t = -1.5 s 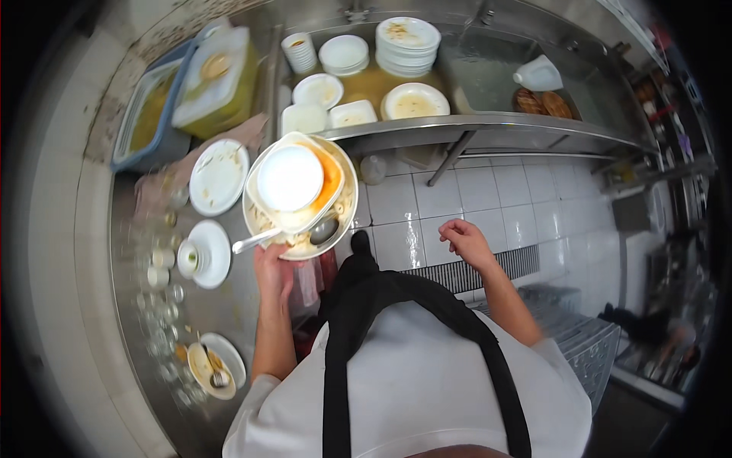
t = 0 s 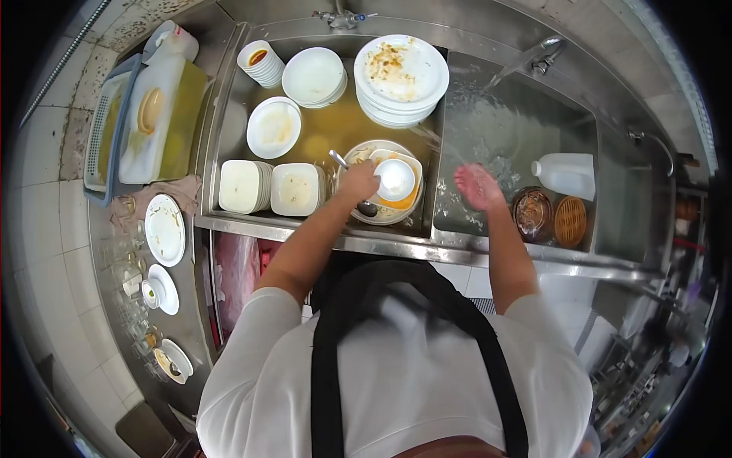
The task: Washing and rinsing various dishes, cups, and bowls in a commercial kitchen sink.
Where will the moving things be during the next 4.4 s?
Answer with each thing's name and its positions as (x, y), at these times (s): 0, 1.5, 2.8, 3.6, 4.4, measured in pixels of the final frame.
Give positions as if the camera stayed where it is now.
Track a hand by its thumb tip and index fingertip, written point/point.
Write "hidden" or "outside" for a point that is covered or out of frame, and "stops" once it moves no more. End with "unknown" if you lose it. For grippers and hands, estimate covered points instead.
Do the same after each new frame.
small white bowl: (393, 179) (267, 48) (242, 53) stops
left hand: (373, 175)/(370, 175) (250, 57)/(249, 59) (348, 183)/(359, 185) (358, 168)/(357, 169) (358, 183)/(366, 171)
right hand: (472, 168)/(463, 170) (389, 184)/(393, 185) (415, 197)/(423, 188) (406, 199)/(416, 188) (420, 194)/(423, 193)

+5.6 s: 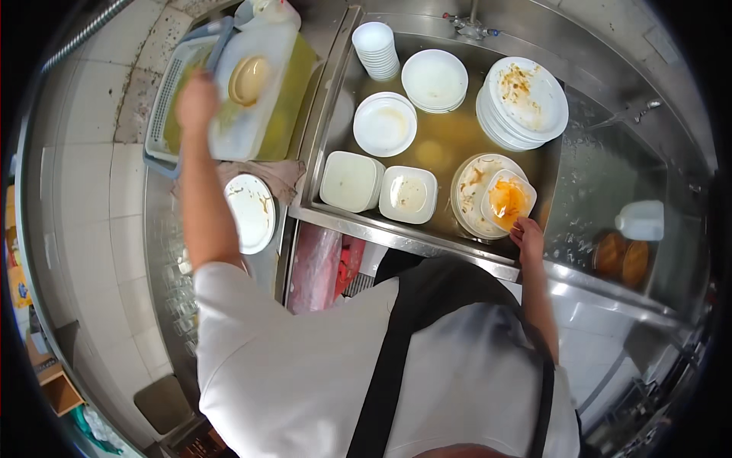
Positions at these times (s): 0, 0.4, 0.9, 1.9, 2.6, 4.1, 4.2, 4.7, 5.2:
square white dish with orange sauce: (508, 200) (496, 196) (488, 193) (395, 189) (414, 183) (399, 185) (390, 190) (389, 185) (396, 194)
cut plastic jug scoop: (640, 220) (640, 220) (640, 220) (638, 209) (614, 179) (597, 202) (580, 191) (568, 211) (539, 197)
left hand: (209, 79)/(209, 77) (413, 118)/(415, 107) (473, 181)/(473, 174) (392, 179)/(391, 179) (452, 199)/(447, 196) (415, 173)/(407, 175) (419, 184)/(412, 186) (429, 181)/(418, 162) (416, 203)/(404, 169)
right hand: (520, 218)/(518, 218) (510, 210)/(521, 205) (510, 207)/(517, 202) (643, 220)/(638, 216) (597, 187)/(595, 179) (575, 222)/(587, 221) (566, 209)/(575, 205) (591, 232)/(593, 235) (506, 230)/(521, 216)

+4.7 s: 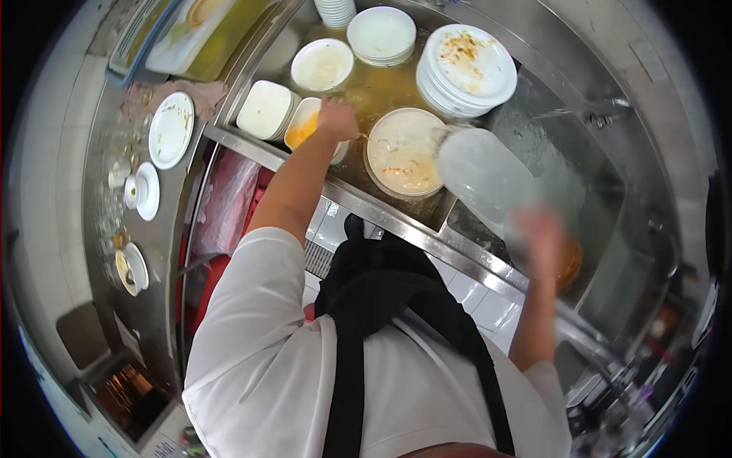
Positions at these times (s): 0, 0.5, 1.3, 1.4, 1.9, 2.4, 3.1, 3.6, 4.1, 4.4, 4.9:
square white dish with orange sauce: (313, 126) (316, 133) (323, 138) (319, 138) (324, 135) (316, 134) stops
cut plastic jug scoop: (489, 181) (452, 147) (528, 167) (517, 161) (498, 155) (442, 145) (554, 192) (545, 141) stops
round bowl with orange sauce: (126, 271) (126, 271) (126, 271) (126, 271) (126, 271) (126, 271) (126, 271) (130, 273) (144, 265) (142, 249) (134, 162)
small white plate with a stain: (137, 266) (137, 266) (137, 266) (137, 266) (137, 266) (137, 266) (137, 266) (137, 266) (137, 266) (154, 239) (252, 89)
metal fork and spoon bunch: (129, 274) (129, 274) (129, 274) (129, 274) (129, 274) (129, 274) (129, 274) (129, 274) (134, 266) (127, 257) (117, 176)
left hand: (354, 131)/(349, 110) (332, 146)/(331, 111) (343, 138)/(341, 103) (341, 141)/(332, 116) (334, 147)/(324, 109) (337, 150)/(336, 118) (230, 160)/(225, 152) (146, 282)/(155, 281) (162, 280)/(164, 275) (154, 269)/(154, 259) (145, 177)/(152, 164)
right hand: (516, 215)/(519, 221) (403, 176)/(427, 168) (495, 174)/(501, 182) (502, 170)/(503, 179) (530, 192)/(526, 190) (421, 165)/(443, 157) (536, 191)/(553, 199) (425, 130)/(439, 120) (158, 237)/(162, 231) (159, 229)/(162, 228) (297, 100)/(303, 92)

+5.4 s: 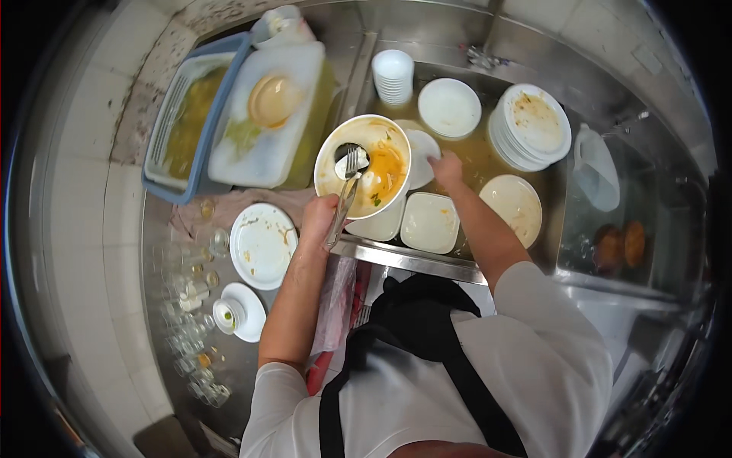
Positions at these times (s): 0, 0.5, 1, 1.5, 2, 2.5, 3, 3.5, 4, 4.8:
round bowl with orange sauce: (363, 166) (441, 112) (449, 106) stops
metal fork and spoon bunch: (345, 189) (429, 121) (464, 102) (463, 114) (458, 141) (353, 97) hidden hidden hidden hidden
crumpled white napkin: hidden (469, 185) (501, 246) (491, 211) (463, 167) (470, 177) (464, 180) outside (279, 17) (279, 17)
large white plate with food scraps: (264, 245) (264, 245) (264, 245) (264, 245) (264, 245) (264, 245) (264, 245) (264, 245) (263, 247) (357, 223)
left hand: (336, 200)/(343, 202) (415, 130)/(419, 128) (443, 101)/(435, 101) (461, 121)/(467, 121) (447, 148)/(461, 161) (345, 83)/(365, 80) (235, 142)/(230, 138) (309, 320)/(303, 319) (271, 293)/(272, 292) (323, 262)/(320, 246)
right hand: (429, 156)/(442, 155) (488, 161)/(478, 161) (511, 220)/(504, 221) (504, 189)/(498, 191) (480, 144)/(468, 139) (480, 174)/(475, 168) (455, 184)/(458, 178) outside (302, 238)/(302, 238) (397, 249)/(388, 227)

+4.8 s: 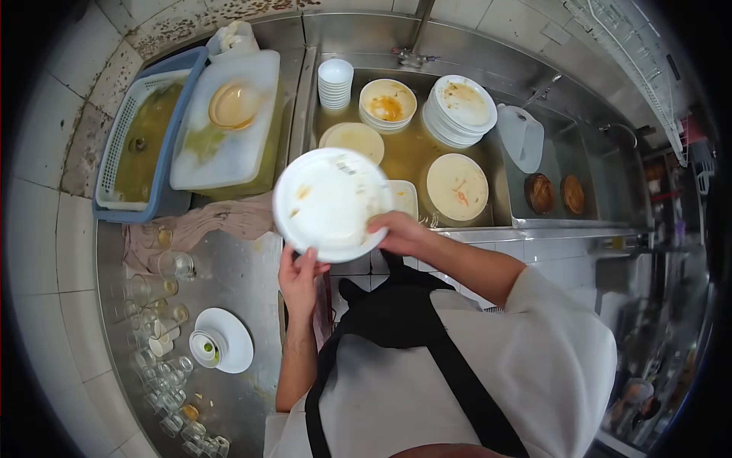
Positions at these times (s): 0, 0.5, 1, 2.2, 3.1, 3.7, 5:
large white plate with food scraps: (333, 205) (450, 114) (461, 102) stops
plain white side plate: (223, 340) (223, 340) (230, 337) (367, 152) (363, 141) stops
small white soup bowl: (207, 347) (207, 347) (213, 348) (363, 134) (339, 145) (345, 142) (281, 61)
tiny white sauce cup: (205, 348) (205, 348) (208, 347) (366, 127) (397, 139) (414, 147) hidden
shallow white sauce dish: (205, 350) (208, 352) (212, 353) (365, 133) hidden hidden hidden
left hand: (303, 255)/(295, 243) (294, 275)/(300, 274) (234, 361)/(228, 361) (323, 153)/(311, 142) (353, 147)/(343, 145) (400, 151)/(392, 140) (288, 72)/(281, 67)
right hand: (370, 228)/(355, 214) (479, 136)/(480, 131) (394, 171)/(393, 167) (393, 156)/(388, 143) (382, 162)/(385, 158) (482, 215)/(484, 210) (494, 206)/(501, 201)

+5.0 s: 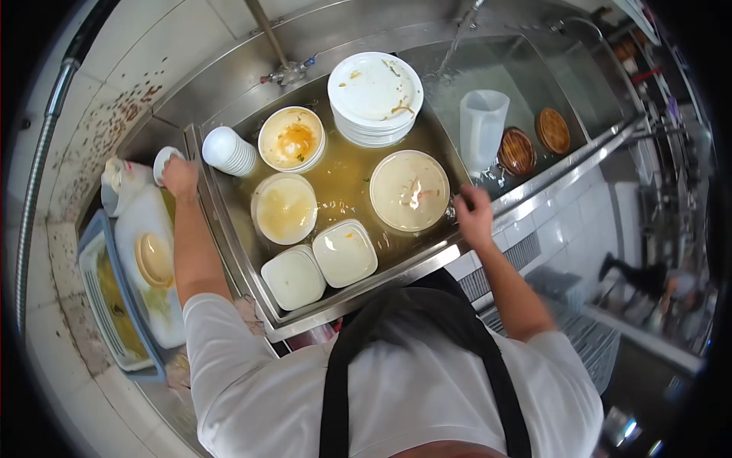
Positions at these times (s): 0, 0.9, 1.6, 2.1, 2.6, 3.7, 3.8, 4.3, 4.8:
cut plastic jug scoop: (482, 129) (463, 122) (463, 140) (359, 186) (346, 195) (418, 148) (438, 141) (458, 139) (449, 145)
shallow white sauce dish: hidden hidden (347, 195) (290, 212) (287, 216) (159, 287) hidden hidden hidden
left hand: (186, 161)/(177, 159) (345, 203)/(341, 199) (357, 199)/(349, 188) (300, 209)/(287, 202) (285, 195)/(278, 204) (167, 276)/(147, 283) (165, 263)/(144, 272) (362, 181)/(356, 176) (344, 173)/(331, 161)
right hand: (462, 198)/(469, 188) (461, 154)/(465, 153) (514, 147)/(508, 151) (402, 175)/(414, 182) (386, 179)/(403, 185) (462, 138)/(467, 150) (481, 138)/(482, 148) (516, 149)/(513, 157) (498, 159)/(496, 165)

